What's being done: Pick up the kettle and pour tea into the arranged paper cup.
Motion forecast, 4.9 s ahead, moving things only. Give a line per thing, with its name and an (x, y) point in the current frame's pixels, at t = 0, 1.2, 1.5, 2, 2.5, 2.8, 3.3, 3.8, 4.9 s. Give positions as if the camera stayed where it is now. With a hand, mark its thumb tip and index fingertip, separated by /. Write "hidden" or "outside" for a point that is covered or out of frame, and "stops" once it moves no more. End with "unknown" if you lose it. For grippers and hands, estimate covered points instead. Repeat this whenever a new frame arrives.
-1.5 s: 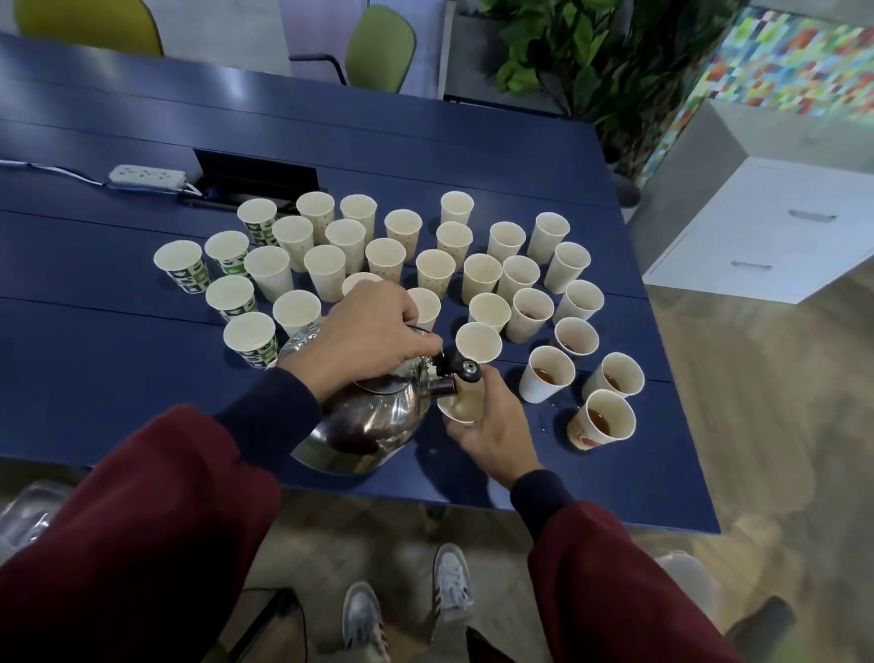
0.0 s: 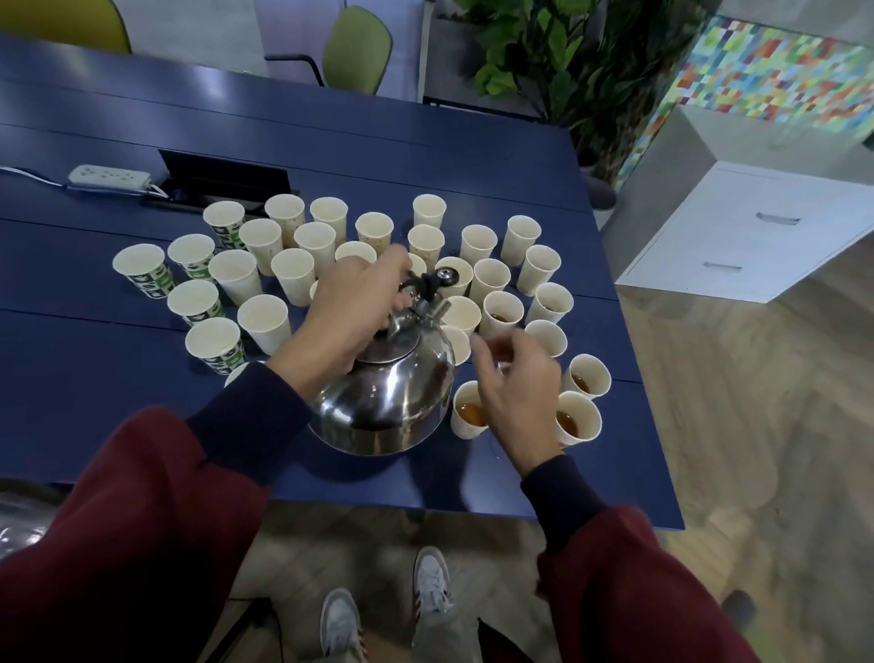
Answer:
stainless steel kettle: (382, 383) (570, 298) (565, 288) (566, 283) (573, 280) (560, 290) (572, 290) (566, 294) (589, 266)
paper cup: (455, 346) (457, 342) (456, 338) (460, 303) (458, 305) (456, 316) (457, 329) (458, 347) (458, 357)
left hand: (403, 253)/(407, 292) (444, 376)/(435, 332) (464, 367)/(442, 333) (471, 330)/(448, 289) (476, 328)/(449, 289) (473, 340)/(443, 299) (474, 351)/(447, 311) (476, 367)/(450, 328) (480, 318)/(455, 296)
right hand: (479, 336)/(488, 349) (591, 207)/(608, 253) (571, 193)/(579, 241) (534, 206)/(582, 238) (541, 202)/(594, 233) (549, 200)/(597, 239) (537, 213)/(601, 239) (571, 196)/(596, 245) (565, 182)/(610, 222)

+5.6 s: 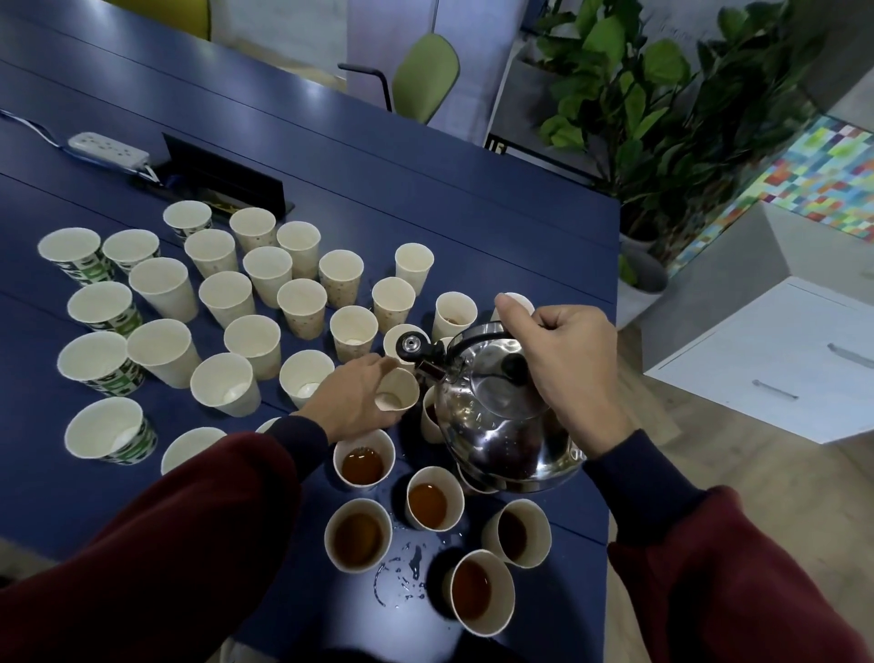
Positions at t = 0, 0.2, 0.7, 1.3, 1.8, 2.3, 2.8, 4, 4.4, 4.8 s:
stainless steel kettle: (508, 411) (507, 410) (494, 418) (480, 417) (483, 393) (520, 363) (512, 335) (508, 332) (506, 277) (480, 276)
left hand: (407, 414)/(400, 371) (402, 409)/(397, 366) (400, 407)/(395, 359) (386, 411)/(388, 365) (392, 421)/(389, 377) (418, 363)/(398, 323) (421, 362)/(403, 322) (419, 358)/(401, 319) (397, 304)/(381, 276) (401, 314)/(383, 287)
right hand: (505, 294)/(551, 357) (498, 292)/(545, 355) (490, 299)/(539, 364) (488, 299)/(536, 362) (517, 283)/(551, 351) (538, 254)/(572, 318) (507, 238)/(547, 291) (537, 227)/(556, 284) (557, 180)/(554, 218) (493, 173)/(519, 239)

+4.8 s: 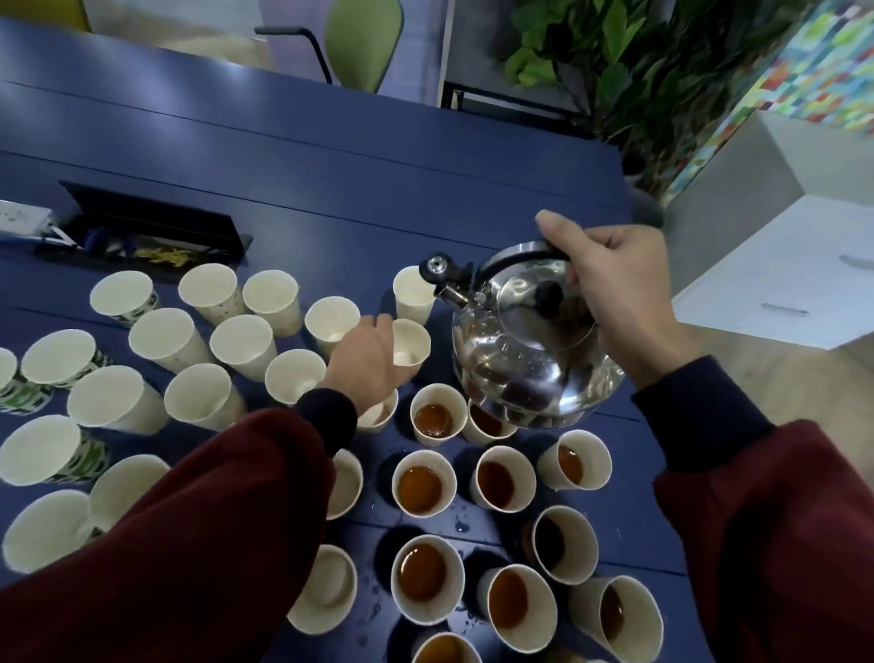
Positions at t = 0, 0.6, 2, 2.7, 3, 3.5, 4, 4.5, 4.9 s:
stainless steel kettle: (535, 342) (522, 341) (525, 331) (533, 277) (538, 285) (548, 292) (552, 294) (540, 305) (514, 390)
paper cup: (414, 291) (414, 291) (414, 291) (422, 289) (436, 306) (439, 305) (438, 306) stops
left hand: (420, 366)/(390, 335) (420, 370)/(394, 329) (412, 344)/(394, 318) (429, 309)/(410, 267) (449, 329)/(429, 286) (454, 330)/(432, 288) (453, 331)/(429, 293) (446, 325)/(414, 286) (381, 420)/(346, 396)
right hand: (538, 205)/(573, 277) (494, 228)/(548, 282) (524, 203)/(568, 264) (523, 160)/(564, 216) (519, 177)/(564, 222) (528, 188)/(570, 231) (530, 188)/(573, 233) (559, 176)/(570, 242) (522, 237)/(544, 305)

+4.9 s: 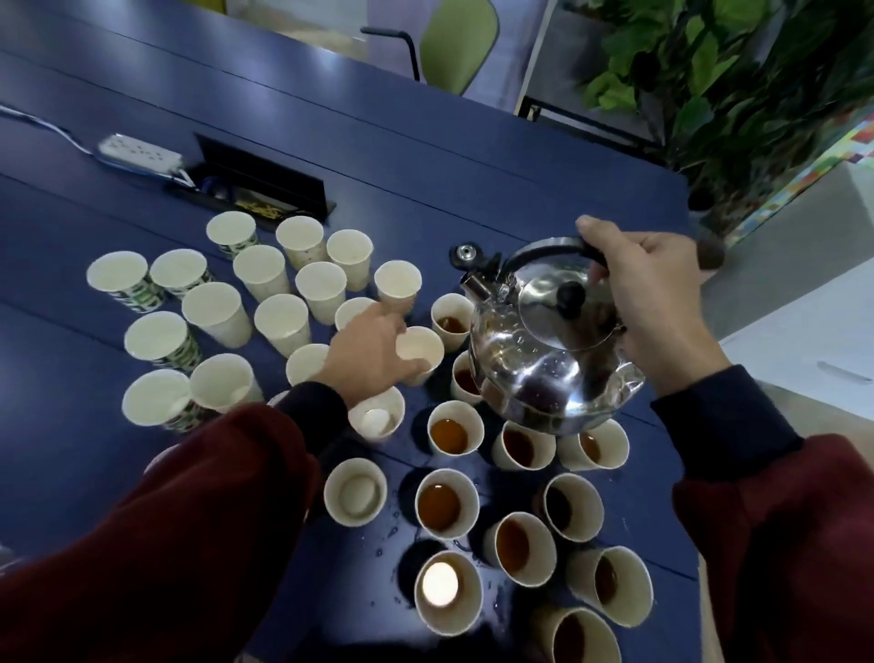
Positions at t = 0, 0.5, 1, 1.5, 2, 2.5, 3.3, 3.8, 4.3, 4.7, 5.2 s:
stainless steel kettle: (553, 344) (506, 378) (500, 383) (504, 386) (473, 397) (441, 474) (434, 491) (432, 492) (418, 537) (427, 630) outside
green-patterned paper cup: (355, 491) (355, 491) (355, 491) (355, 491) (355, 491) (355, 491) (355, 491) (355, 491) (355, 491) (356, 490) (374, 503)
left hand: (426, 367)/(400, 342) (420, 379)/(399, 338) (423, 379)/(400, 345) (424, 378)/(400, 342) (386, 387)/(379, 354) (379, 439)/(363, 402) (383, 437)/(369, 393) (387, 441)/(359, 401) (365, 442)/(346, 419) (364, 536)/(337, 464) (385, 534)/(338, 491)
right hand: (585, 210)/(592, 277) (525, 253)/(542, 326) (503, 264)/(533, 332) (506, 265)/(530, 336) (531, 270)/(532, 350) (459, 347)/(489, 419) (445, 363)/(460, 425) (444, 367)/(462, 432) (460, 402)/(480, 483) (453, 473)/(461, 551) (462, 517)/(475, 600)

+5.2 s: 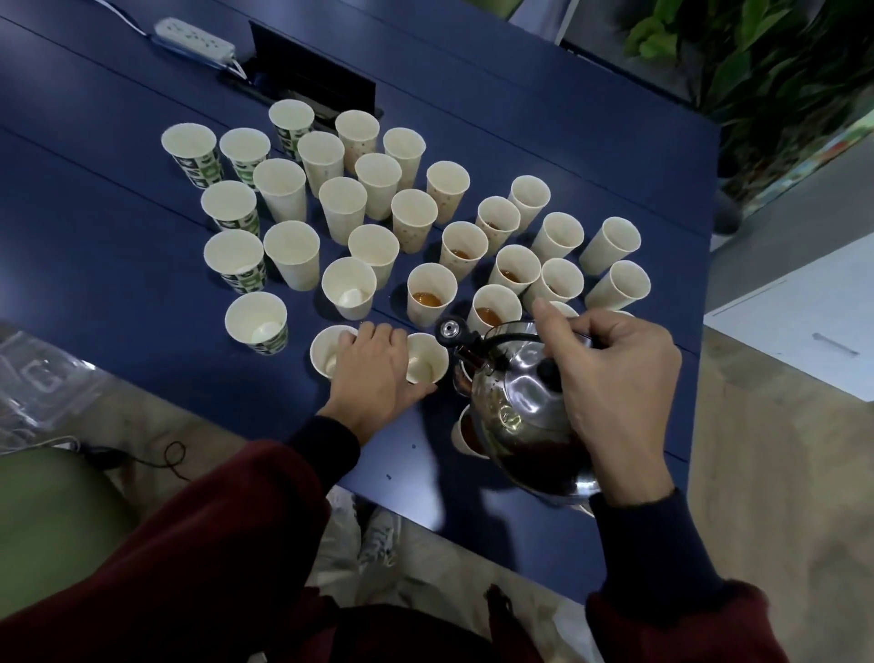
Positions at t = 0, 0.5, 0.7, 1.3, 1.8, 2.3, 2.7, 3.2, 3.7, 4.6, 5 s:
stainless steel kettle: (537, 414) (535, 409) (537, 413) (516, 407) (432, 388) (386, 402) (378, 411) (368, 425) (348, 396) (143, 204) (136, 201)
green-patterned paper cup: (423, 361) (425, 360) (425, 353) (422, 354) hidden hidden hidden hidden hidden (406, 345) (406, 345)
left hand: (437, 378)/(396, 343) (436, 375)/(396, 344) (432, 370)/(394, 341) (423, 377)/(385, 342) (350, 384)/(318, 339) (339, 383)/(315, 348) (339, 383)/(314, 348) (336, 376)/(312, 344) (318, 326)/(304, 298) (159, 81)/(153, 118) (162, 78)/(178, 123)
right hand: (545, 296)/(552, 354) (544, 291)/(548, 348) (546, 292)/(560, 359) (556, 280)/(559, 354) (448, 266)/(461, 327) (392, 283)/(402, 337) (391, 291)/(397, 342) (377, 296)/(390, 352) (414, 274)/(411, 344) (337, 260)/(360, 254) (314, 298)/(373, 259)

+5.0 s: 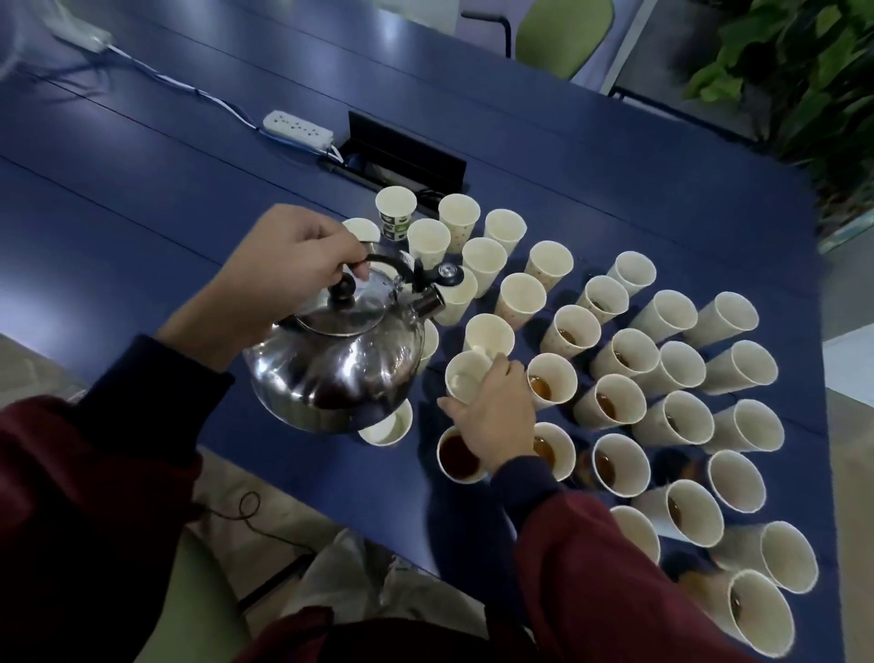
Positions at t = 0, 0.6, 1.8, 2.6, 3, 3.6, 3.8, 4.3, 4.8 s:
stainless steel kettle: (337, 353) (332, 367) (356, 352) (356, 346) (369, 337) (385, 325) (377, 314) (378, 285) (385, 272)
left hand: (372, 242)/(373, 273) (395, 285)/(391, 309) (437, 290)/(416, 306) (433, 277)/(416, 297) (434, 258)/(430, 277) (445, 237)/(439, 258) (436, 229)/(432, 250) (456, 219)/(435, 237) (475, 226)/(454, 238)
right hand: (441, 396)/(496, 354) (438, 394)/(473, 362) (439, 376)/(465, 340) (437, 379)/(463, 345) (446, 406)/(470, 366) (471, 346)/(516, 324) (465, 342)/(498, 313) (462, 341)/(485, 305) (466, 338)/(489, 298)

